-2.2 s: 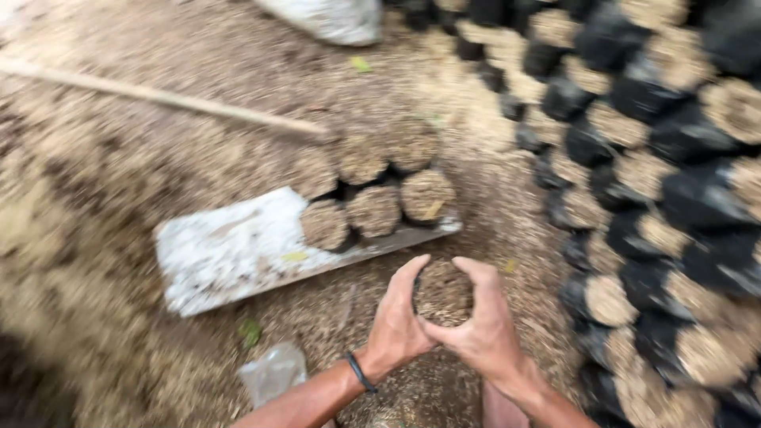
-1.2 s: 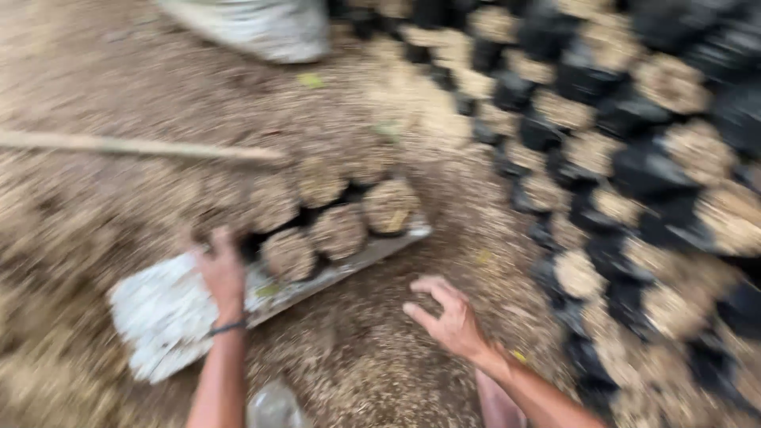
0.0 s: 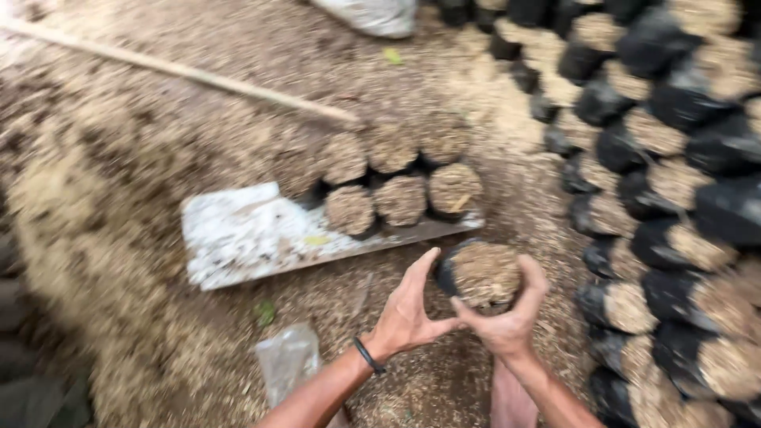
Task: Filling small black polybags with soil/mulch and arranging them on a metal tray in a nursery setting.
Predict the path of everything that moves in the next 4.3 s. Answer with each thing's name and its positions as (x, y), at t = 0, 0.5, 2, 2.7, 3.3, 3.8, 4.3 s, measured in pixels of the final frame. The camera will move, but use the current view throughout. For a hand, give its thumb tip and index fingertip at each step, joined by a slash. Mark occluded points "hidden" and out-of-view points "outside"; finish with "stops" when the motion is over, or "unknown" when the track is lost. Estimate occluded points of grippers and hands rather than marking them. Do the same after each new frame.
soil-filled black polybag: (482, 275) (299, 229) (307, 222) stops
soil-filled black polybag: hidden hidden (706, 334) (505, 274) (261, 293) (252, 182) (251, 181)
soil-filled black polybag: outside outside outside outside (527, 270) (421, 293) (323, 303)
left hand: (461, 323)/(433, 251) (336, 243)/(274, 222) (633, 373)/(628, 278) (523, 325)/(498, 229) (298, 303)/(234, 283) (271, 197)/(223, 174) (325, 339)/(295, 282)
right hand: (459, 303)/(526, 262) (381, 318)/(384, 284) (666, 336)/outside outside (498, 286)/(563, 253) (407, 320)/(446, 265) (326, 337)/(346, 272)

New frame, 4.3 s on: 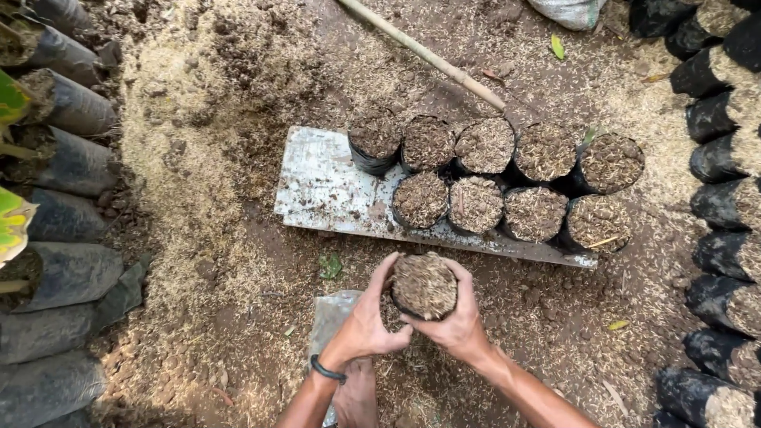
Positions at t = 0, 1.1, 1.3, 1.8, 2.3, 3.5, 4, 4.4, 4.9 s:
soil-filled black polybag: (423, 287) (362, 186) stops
soil-filled black polybag: hidden hidden hidden hidden outside (755, 284) (409, 246) (282, 158) (321, 130)
soil-filled black polybag: outside outside outside outside outside outside outside (576, 258) (469, 271)
left hand: (416, 324)/(399, 254) (395, 211)/(332, 160) (444, 220)/(413, 171) (654, 357)/(701, 332) outside outside/(722, 203) (421, 258)/(388, 223) (321, 179)/(256, 144) (311, 125)/(291, 119)
right hand: (406, 318)/(446, 261) (452, 284)/(453, 268) (475, 279)/(478, 267) outside outside outside outside (547, 281)/(635, 269) (444, 302)/(497, 268)

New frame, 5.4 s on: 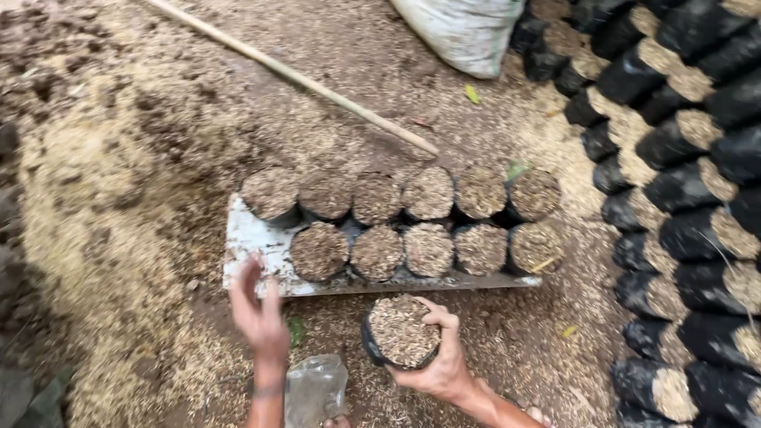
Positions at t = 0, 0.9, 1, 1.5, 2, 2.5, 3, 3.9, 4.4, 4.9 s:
soil-filled black polybag: (401, 332) (356, 338) (318, 329) (205, 217) (208, 199) (219, 198) stops
soil-filled black polybag: (534, 195) (534, 195) (534, 195) (534, 195) (534, 195) (534, 195) (543, 199) (538, 195) (548, 188) (546, 186)
soil-filled black polybag: (480, 193) (480, 193) (480, 193) (480, 193) (480, 193) (480, 193) (477, 191) (471, 189) (496, 189) (497, 190)
left hand: (276, 284)/(260, 263) (370, 359)/(308, 323) (356, 349)/(291, 326) (249, 230)/(178, 217) (202, 198)/(173, 201) (501, 225)/(507, 163) (522, 225)/(566, 173) (493, 222)/(477, 174) (521, 213)/(498, 155) (443, 221)/(433, 172)
right hand: (390, 369)/(426, 321) (425, 374)/(409, 314) (414, 361)/(407, 313) (394, 356)/(394, 330) (605, 231)/(607, 236) (590, 178)/(554, 180) (607, 201)/(564, 193) (572, 198)/(560, 197) (597, 192)/(571, 189) (511, 280)/(554, 237)

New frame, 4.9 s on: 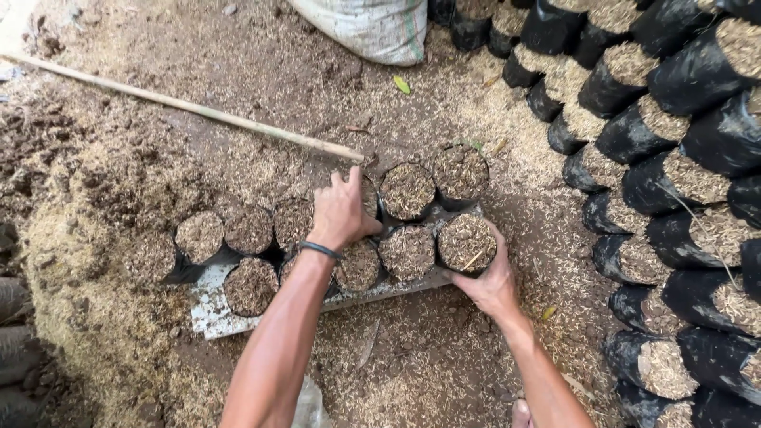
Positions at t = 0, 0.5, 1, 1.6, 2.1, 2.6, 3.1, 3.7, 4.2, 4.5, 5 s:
soil-filled black polybag: (295, 224) (307, 225) (308, 223) (308, 215) stops
soil-filled black polybag: (249, 229) (249, 229) (249, 229) (252, 227) (270, 220) (261, 230) stops
soil-filled black polybag: (153, 258) (153, 258) (153, 258) (153, 258) (153, 258) (153, 258) (147, 271) (171, 257) stops
soil-filled black polybag with straw piece: (466, 244) (466, 246) (465, 244) (466, 242) (477, 236) (479, 238) (475, 238) (470, 235) (472, 240) (473, 231) (476, 228)
soil-filled black polybag: (408, 253) (408, 253) (408, 253) (408, 253) (408, 253) (408, 253) (408, 253) (408, 253) (408, 253) (408, 253) (424, 253)
left hand: (379, 229)/(358, 183) (313, 251)/(309, 193) (327, 245)/(304, 202) (299, 239)/(287, 186) (293, 244)/(274, 205) (205, 256)/(215, 204) (183, 236)/(148, 199) (147, 254)/(146, 270) (336, 341)/(338, 336) (426, 312)/(388, 275) (438, 322)/(401, 277)
right hand: (448, 279)/(489, 224) (443, 283)/(483, 233) (498, 242)/(488, 216) (497, 237)/(487, 217) (513, 234)/(499, 222) (511, 238)/(512, 218) (508, 259)/(515, 217) (504, 244)/(507, 217) (453, 275)/(505, 254) (465, 266)/(503, 241) (471, 263)/(502, 240)

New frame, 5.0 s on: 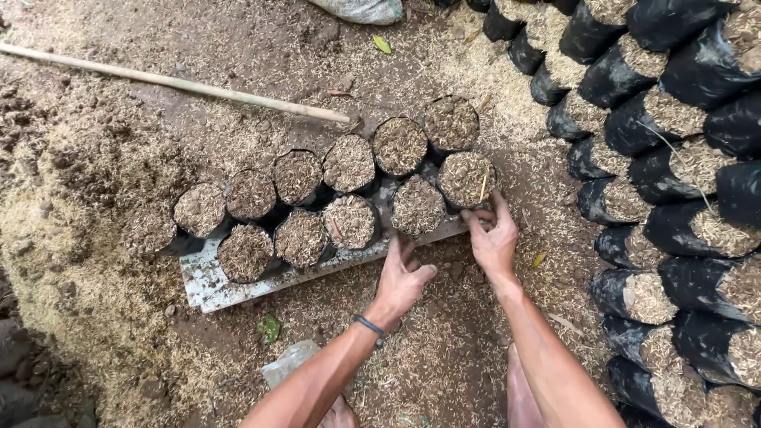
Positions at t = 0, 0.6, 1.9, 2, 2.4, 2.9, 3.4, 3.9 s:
soil-filled black polybag: (246, 253) (246, 253) (249, 253) (250, 253) (262, 250) stops
soil-filled black polybag: hidden hidden hidden hidden hidden outside outside (453, 300)
left hand: (435, 272)/(395, 234) (388, 277)/(355, 253) (279, 289)/(232, 274) (284, 286)/(242, 267) (311, 301)/(271, 282) (482, 323)/(467, 324) (502, 293)/(497, 278) (465, 343)/(465, 269)
right hand: (463, 216)/(492, 192) (465, 215)/(492, 191) (466, 213)/(490, 193) (466, 213)/(490, 192) (468, 213)/(492, 193) (711, 208)/outside (663, 208)/outside (430, 331)/(457, 274)

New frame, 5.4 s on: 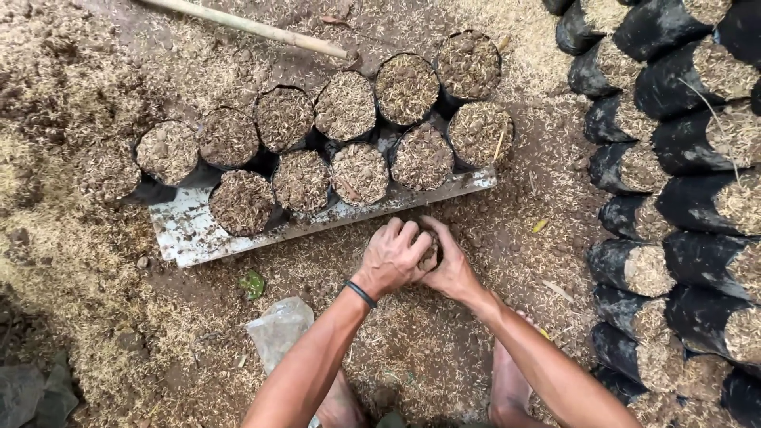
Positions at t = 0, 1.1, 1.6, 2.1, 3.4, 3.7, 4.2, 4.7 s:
soil-filled black polybag: (421, 250) (405, 261) (405, 261) (405, 261) (405, 261) (405, 261) (405, 261) hidden
brown soil clod: hidden (431, 249) (426, 263) hidden (405, 245) (433, 231) (415, 238) (419, 242)
left hand: (431, 258)/(420, 241) (434, 235)/(420, 244) (407, 238)/(428, 246) (421, 252)/(437, 229) (401, 236)/(411, 238) (392, 250)/(392, 236) (403, 257)/(410, 242) (412, 259)/(415, 244)
right hand: (409, 275)/(422, 219) (415, 270)/(426, 237) (450, 250)/(417, 239) (420, 251)/(403, 249) (407, 241)/(394, 233) (422, 235)/(419, 224) (434, 246)/(421, 232) (423, 252)/(426, 240)

